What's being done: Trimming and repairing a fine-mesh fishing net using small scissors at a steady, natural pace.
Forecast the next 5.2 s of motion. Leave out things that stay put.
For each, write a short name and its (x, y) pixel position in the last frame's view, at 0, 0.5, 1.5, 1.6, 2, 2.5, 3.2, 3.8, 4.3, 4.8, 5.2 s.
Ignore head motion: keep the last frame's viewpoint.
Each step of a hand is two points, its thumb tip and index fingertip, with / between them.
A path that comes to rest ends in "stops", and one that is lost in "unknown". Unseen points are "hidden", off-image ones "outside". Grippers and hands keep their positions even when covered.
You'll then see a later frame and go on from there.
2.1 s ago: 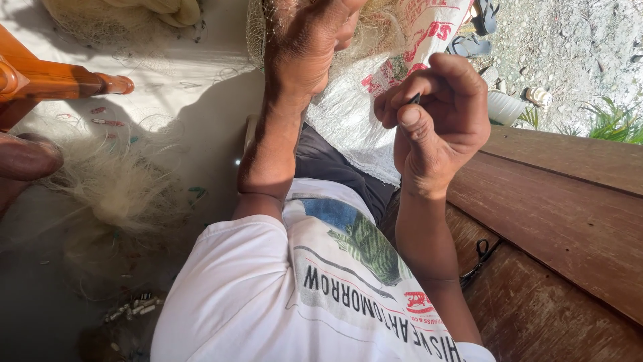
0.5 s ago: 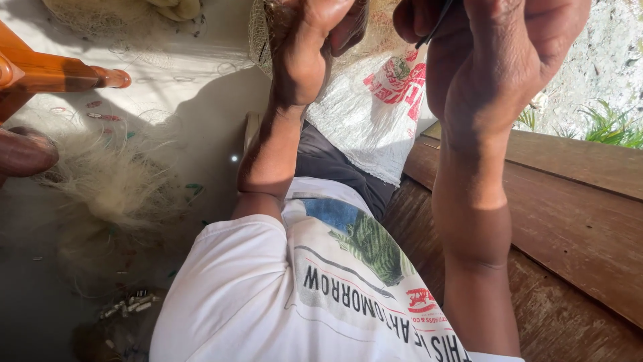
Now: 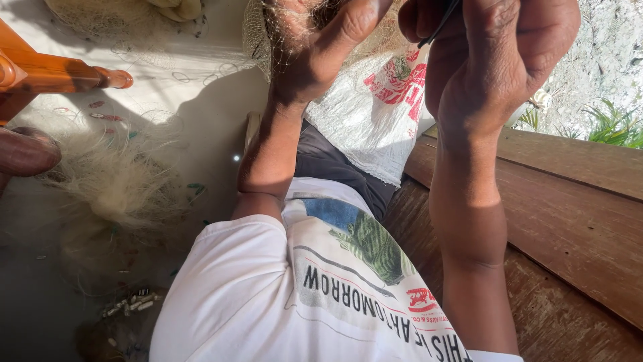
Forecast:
black netting needle: (445, 17) (442, 16) (441, 11) (446, 9) (486, 7) hidden hidden hidden (392, 17) (380, 77) (395, 41)
fine-mesh fishing net: (306, 20) (308, 21) (307, 21) (306, 21) (309, 21) (309, 17) (301, 14) (294, 16) (311, 16) stops
left hand: (371, 9)/outside outside (369, 2)/(365, 5) (370, 1)/(368, 3) outside/(366, 10) outside/(359, 6) outside (359, 6)/(369, 11) (371, 42)/outside (385, 12)/(392, 8) (383, 14)/(394, 1)
right hand: outside outside outside/(407, 16) outside/(411, 13) outside/(449, 7) (433, 15)/outside outside (396, 3)/outside (382, 73)/(406, 11) (389, 69)/(433, 28) (396, 39)/outside

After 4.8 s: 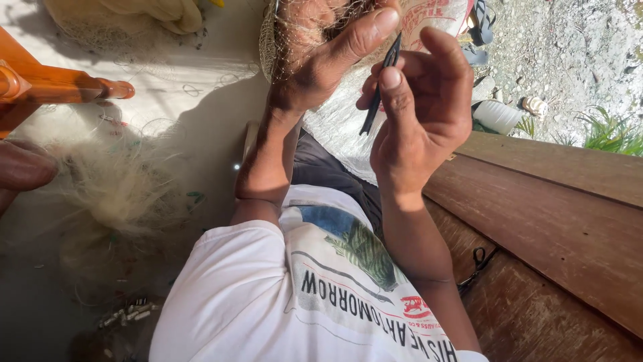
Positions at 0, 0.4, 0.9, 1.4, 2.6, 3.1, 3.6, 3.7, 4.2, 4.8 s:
black netting needle: (382, 83) (396, 48) (418, 72) (555, 123) (486, 35) (472, 32) (424, 89) (399, 96) (397, 48) outside
fine-mesh fishing net: (316, 25) (317, 23) (321, 25) (337, 29) (350, 7) (336, 9) (336, 5) (338, 9) (333, 12) (325, 17)
left hand: (387, 20)/(394, 17) (385, 22)/(395, 10) (391, 18)/(392, 12) (390, 25)/(384, 15) (363, 6)/outside (351, 1)/outside (359, 23)/(375, 2) (369, 31)/(380, 11) (366, 14)/(367, 3) outside
right hand: (390, 76)/(434, 35) (398, 46)/outside (420, 77)/(433, 39) (572, 139)/(582, 97) (458, 32)/(450, 31) (440, 33)/(438, 26) (393, 80)/(390, 67) (375, 92)/(371, 77) (372, 54)/outside outside

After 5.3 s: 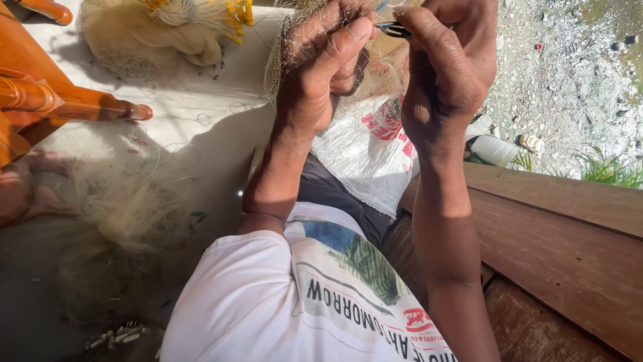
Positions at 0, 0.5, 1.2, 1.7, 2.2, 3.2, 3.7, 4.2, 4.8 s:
black netting needle: (404, 31) (391, 28) (447, 80) (440, 54) (419, 52) (412, 46) (411, 40) (410, 30) (531, 151)
left hand: (362, 33)/(374, 21) (379, 41)/(389, 31) (390, 31)/(391, 20) (384, 33)/(386, 33) (382, 41)/(388, 42) (382, 42)/(388, 43) (384, 41)/(388, 38) (391, 49)/(394, 44) (395, 65)/(399, 49)
right hand: (405, 30)/(397, 13) (386, 36)/(394, 3) (444, 176)/(493, 126) (431, 59)/(455, 20) (404, 41)/(409, 30) (400, 41)/(409, 35) (404, 41)/(411, 34) (420, 37)/(443, 3) (525, 174)/(557, 123)

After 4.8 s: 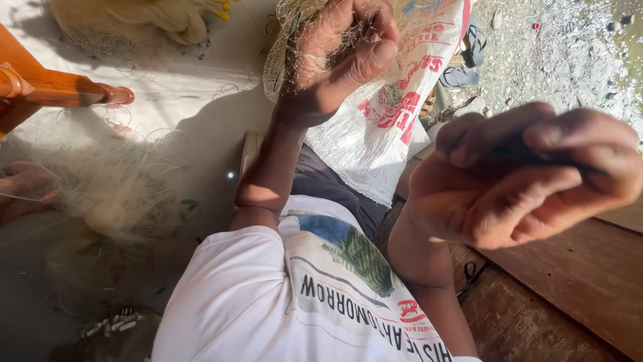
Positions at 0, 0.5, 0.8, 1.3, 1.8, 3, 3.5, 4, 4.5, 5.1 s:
black netting needle: (537, 157) (449, 35) (511, 12) (477, 32) (522, 20) (492, 68) (496, 58) (499, 48) (502, 38) (522, 30)
fine-mesh fishing net: (340, 45) (345, 44) (346, 38) (374, 23) (435, 19) (431, 24) (426, 13) outside outside outside
left hand: (389, 58)/(393, 40) (372, 71)/(371, 59) (352, 47)/(350, 24) (362, 62)/(362, 39) (379, 51)/(383, 29) (395, 58)/(396, 45) (385, 37)/(395, 26) outside outside outside
right hand: (530, 181)/(567, 126) (413, 16)/outside outside outside (472, 5)/outside (452, 34)/(486, 3) (485, 17)/(492, 1) (480, 30)/(497, 3) (484, 20)/(492, 16) (478, 3)/outside

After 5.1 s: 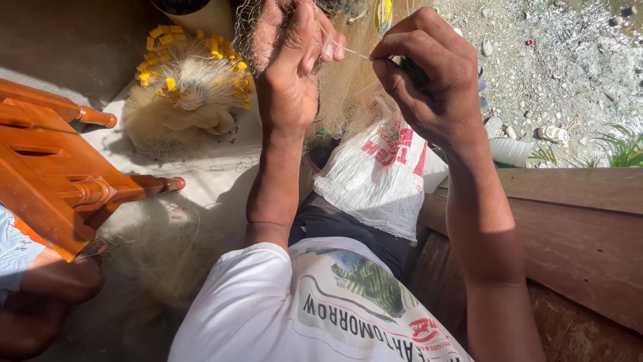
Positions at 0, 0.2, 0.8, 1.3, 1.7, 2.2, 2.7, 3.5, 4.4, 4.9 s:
black netting needle: (412, 70) (415, 73) (439, 78) (397, 128) (384, 127) (389, 146) (389, 159) (388, 177) (402, 147) (408, 140)
fine-mesh fishing net: (337, 62) (337, 62) (339, 66) (354, 67) (356, 69) (367, 76) (372, 78) (369, 85) (345, 85) (333, 89)
left hand: (304, 15)/(315, 15) (306, 15)/(318, 10) (321, 33)/(324, 27) (350, 51)/(351, 43) (337, 45)/(345, 49) (349, 52)/(372, 50) (358, 55)/(381, 51) (352, 69)/(357, 74) (337, 87)/(333, 54) (321, 84)/(326, 83)
right hand: (375, 62)/(374, 58) (378, 70)/(379, 62) (397, 69)/(407, 38) (364, 117)/(363, 106) (351, 112)/(348, 102) (359, 129)/(355, 117) (364, 139)/(359, 129) (367, 164)/(356, 157) (372, 127)/(370, 121) (382, 123)/(378, 119)

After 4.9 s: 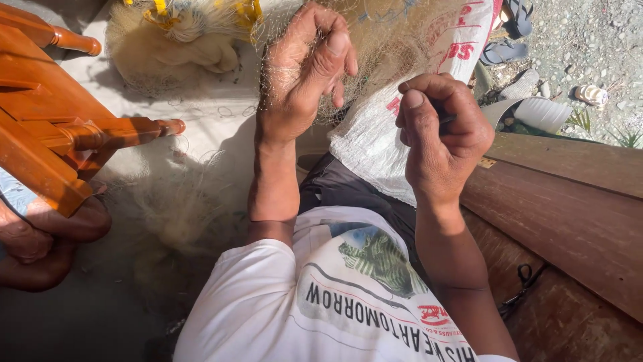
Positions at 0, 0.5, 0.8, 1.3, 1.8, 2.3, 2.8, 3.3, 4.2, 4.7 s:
black netting needle: (444, 121) (436, 125) (431, 94) (382, 80) (383, 90) (411, 23) (216, 25) (28, 27) (286, 56) (369, 65)
fine-mesh fishing net: (357, 50) (351, 56) (344, 62) (347, 64) (331, 76) (357, 60) (345, 70) (385, 40) (343, 55) (331, 64)
left hand: (342, 43)/(347, 41) (330, 46)/(330, 42) (328, 54)/(334, 47) (351, 69)/(356, 56) (378, 93)/(376, 50) (351, 71)/(344, 54) (344, 56)/(340, 12) (361, 67)/(353, 54) (337, 66)/(324, 51) (336, 83)/(336, 71)
right hand: (414, 96)/(409, 91) (399, 101)/(398, 93) (408, 100)/(415, 48) (381, 87)/(369, 64) (392, 102)/(389, 60) (360, 90)/(374, 49) (293, 91)/(306, 50) (134, 133)/(113, 100) (387, 123)/(363, 59) (363, 62)/(364, 64)

